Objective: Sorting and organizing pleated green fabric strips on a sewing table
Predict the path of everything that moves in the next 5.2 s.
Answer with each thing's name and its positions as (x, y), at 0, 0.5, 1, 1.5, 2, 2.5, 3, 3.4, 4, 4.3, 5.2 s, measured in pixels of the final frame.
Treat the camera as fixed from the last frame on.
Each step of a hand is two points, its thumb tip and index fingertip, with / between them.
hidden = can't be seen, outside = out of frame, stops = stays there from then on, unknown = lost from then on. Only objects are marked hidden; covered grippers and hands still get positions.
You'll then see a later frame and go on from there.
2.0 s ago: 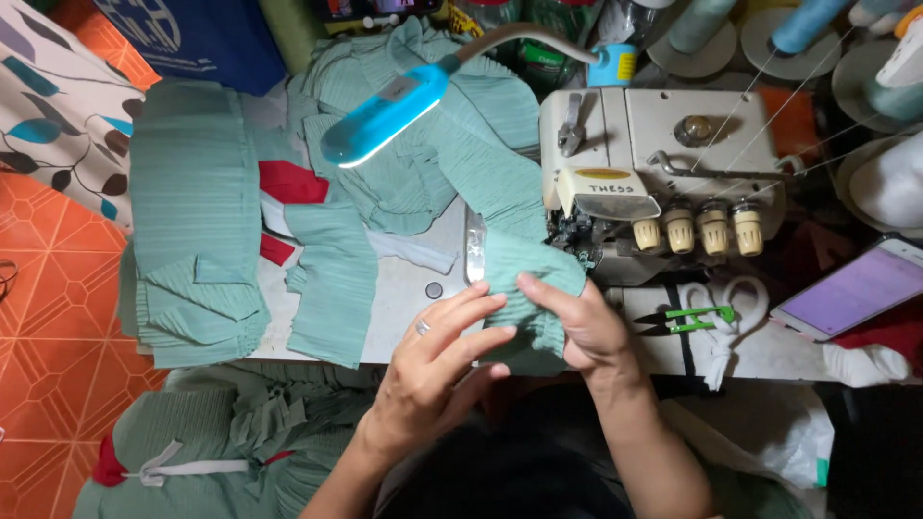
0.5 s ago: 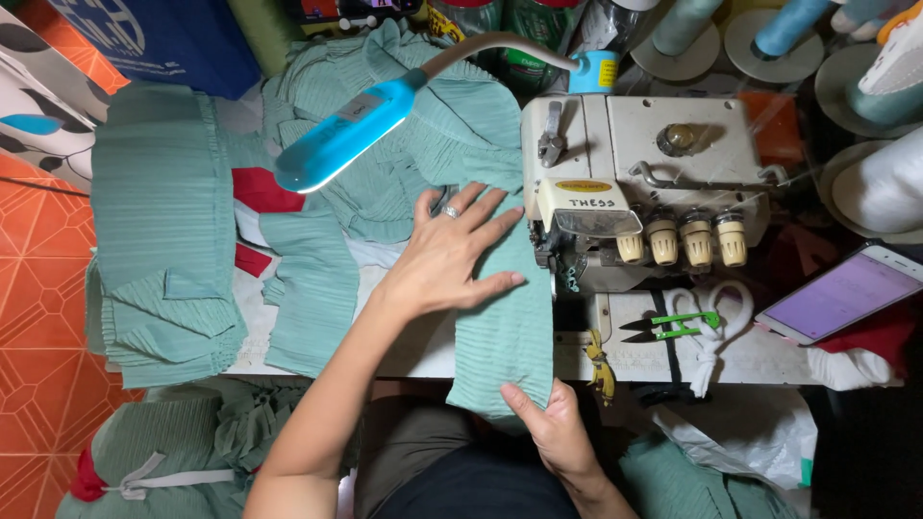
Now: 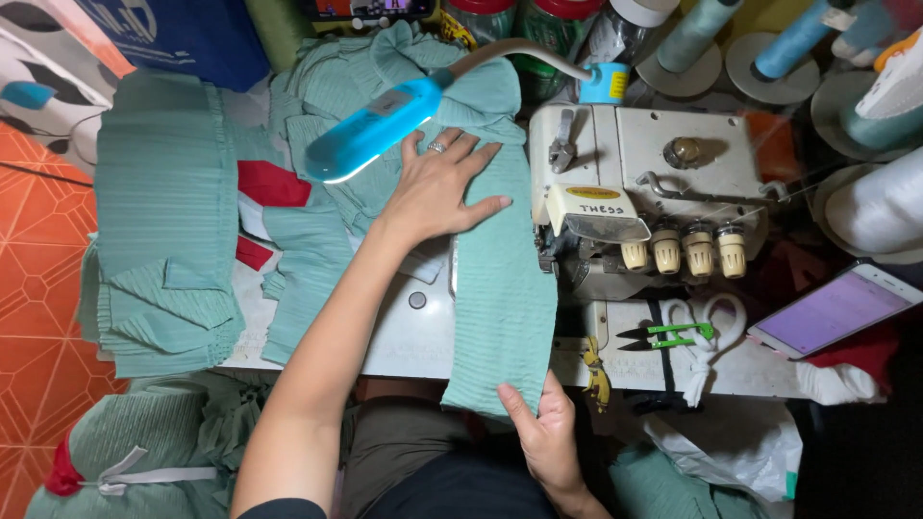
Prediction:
pleated green fabric strip: (503, 281) (501, 251) (472, 191) (494, 187) (485, 198) (472, 179) stops
pleated green fabric strip: (306, 274) (306, 274) (306, 274) (306, 274) (306, 274) (306, 274) (306, 274) (306, 274) (350, 271) (379, 221) (364, 213)
left hand: (505, 200)/(494, 146) (455, 123)/(442, 123) (362, 22)/(345, 25) (476, 181)/(459, 180) (483, 247)/(472, 176) (321, 227)/(327, 211) (296, 278)/(270, 290) (263, 343)/(264, 348) (360, 305)/(364, 268) (341, 194)/(339, 208) (264, 138)/(278, 134)
right hand: (504, 387)/(511, 356) (526, 372)/(545, 336) (521, 333)/(538, 300) (524, 310)/(527, 276) (520, 323)/(534, 288) (496, 403)/(491, 376) (471, 415)/(462, 394) (452, 421)/(438, 401) (404, 302)/(380, 276) (455, 334)/(433, 318) (494, 270)/(485, 263)

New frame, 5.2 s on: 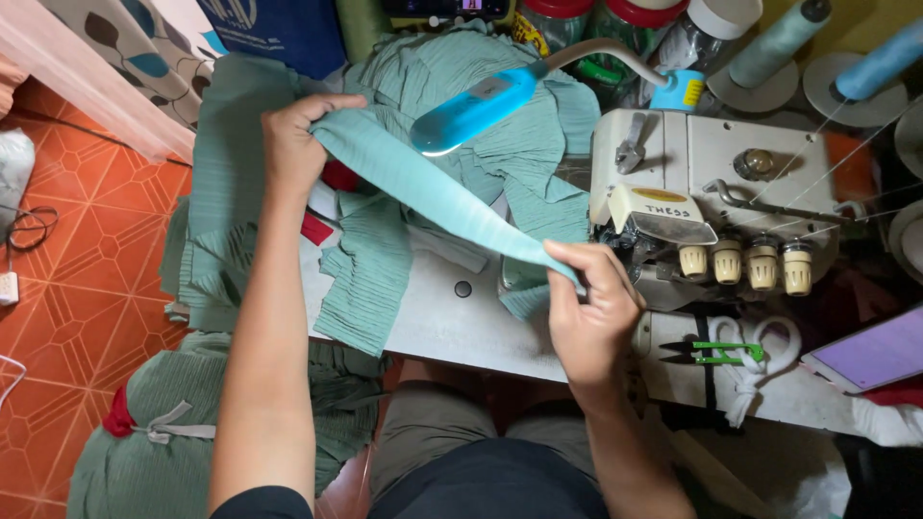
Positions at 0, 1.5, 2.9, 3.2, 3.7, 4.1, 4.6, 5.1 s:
pleated green fabric strip: (433, 195) (558, 313) (552, 263) (553, 234) (545, 169) (516, 143) (533, 173) (533, 173)
left hand: (345, 120)/(359, 116) (577, 249)/(561, 242) (552, 135)/(539, 122) (527, 83)/(506, 106) outside outside (367, 177)/(355, 167) (317, 300)/(318, 305)
right hand: (552, 259)/(546, 250) (541, 367)/(530, 348) (556, 371)/(604, 336) (565, 366)/(587, 335) (570, 325)/(583, 296) (569, 308)/(582, 271) (543, 344)/(549, 307) (485, 363)/(476, 341)

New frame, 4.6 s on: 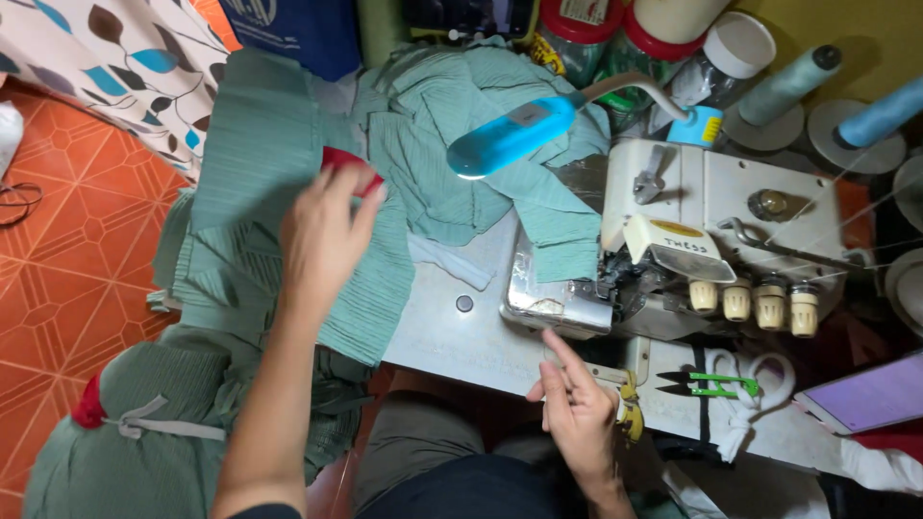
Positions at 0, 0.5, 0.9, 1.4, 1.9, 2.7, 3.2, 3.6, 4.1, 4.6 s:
pleated green fabric strip: (375, 281) (358, 283) (357, 252) (408, 283) (515, 309) (583, 326) (575, 332) (570, 328) (561, 292) (562, 256)
left hand: (378, 187)/(366, 176) (315, 308)/(316, 313) (407, 274)/(411, 272) (362, 382)/(374, 374) (559, 417)/(557, 418) (586, 369)/(594, 314) (576, 341)/(588, 291) (583, 302)/(594, 238) (584, 221)/(567, 183) (552, 130)/(528, 123)
right hand: (544, 370)/(552, 332) (485, 386)/(478, 363) (405, 295)/(394, 226) (439, 151)/(432, 133) (492, 455)/(492, 382) (565, 351)/(564, 340) (556, 367)/(560, 340) (555, 369)/(560, 343) (546, 379)/(556, 351) (559, 383)/(586, 356)

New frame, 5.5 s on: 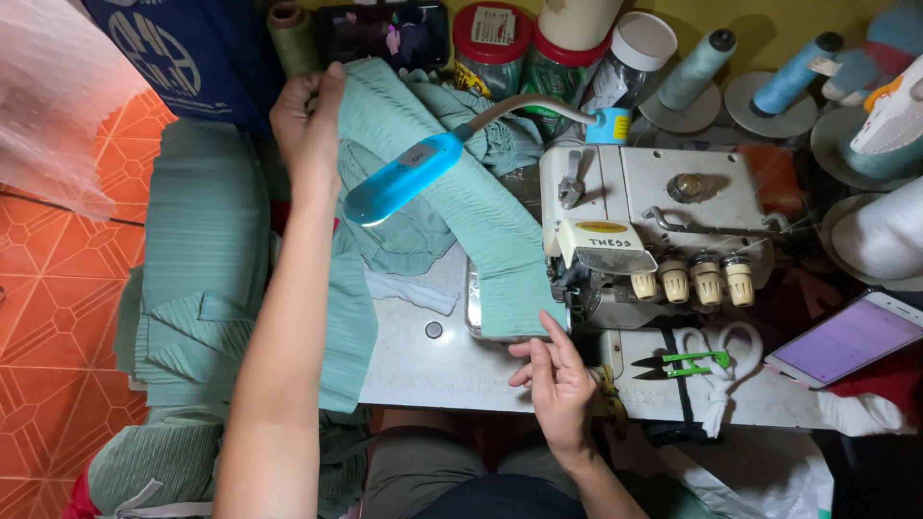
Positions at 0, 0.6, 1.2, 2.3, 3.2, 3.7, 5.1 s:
pleated green fabric strip: (349, 317) (349, 317) (315, 307) (352, 322) (473, 291) (543, 403) (534, 359)
left hand: (333, 69)/(336, 92) (323, 278)/(304, 268) (309, 334)/(302, 340) (408, 385)/(390, 343) (326, 227)/(341, 213) (502, 441)/(507, 422) (551, 327)/(550, 284)
right hand: (535, 348)/(543, 312) (511, 380)/(514, 338) (470, 399)/(459, 382) (418, 360)/(405, 364) (612, 358)/(595, 317) (486, 473)/(490, 384) (527, 408)/(527, 380)

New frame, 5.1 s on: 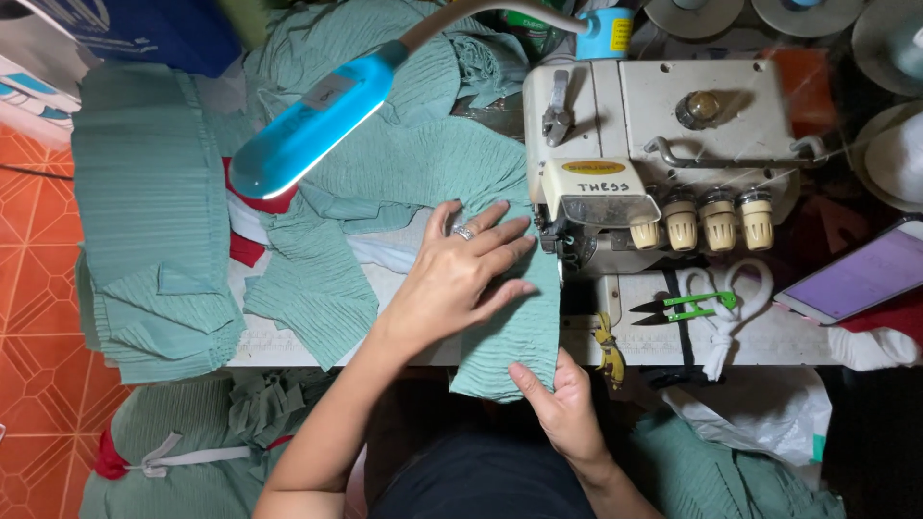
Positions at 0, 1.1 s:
pleated green fabric strip: (515, 324) (499, 251)
left hand: (535, 286)/(533, 237) (495, 146)/(485, 104)
right hand: (515, 368)/(514, 338) (515, 372)/(537, 330)

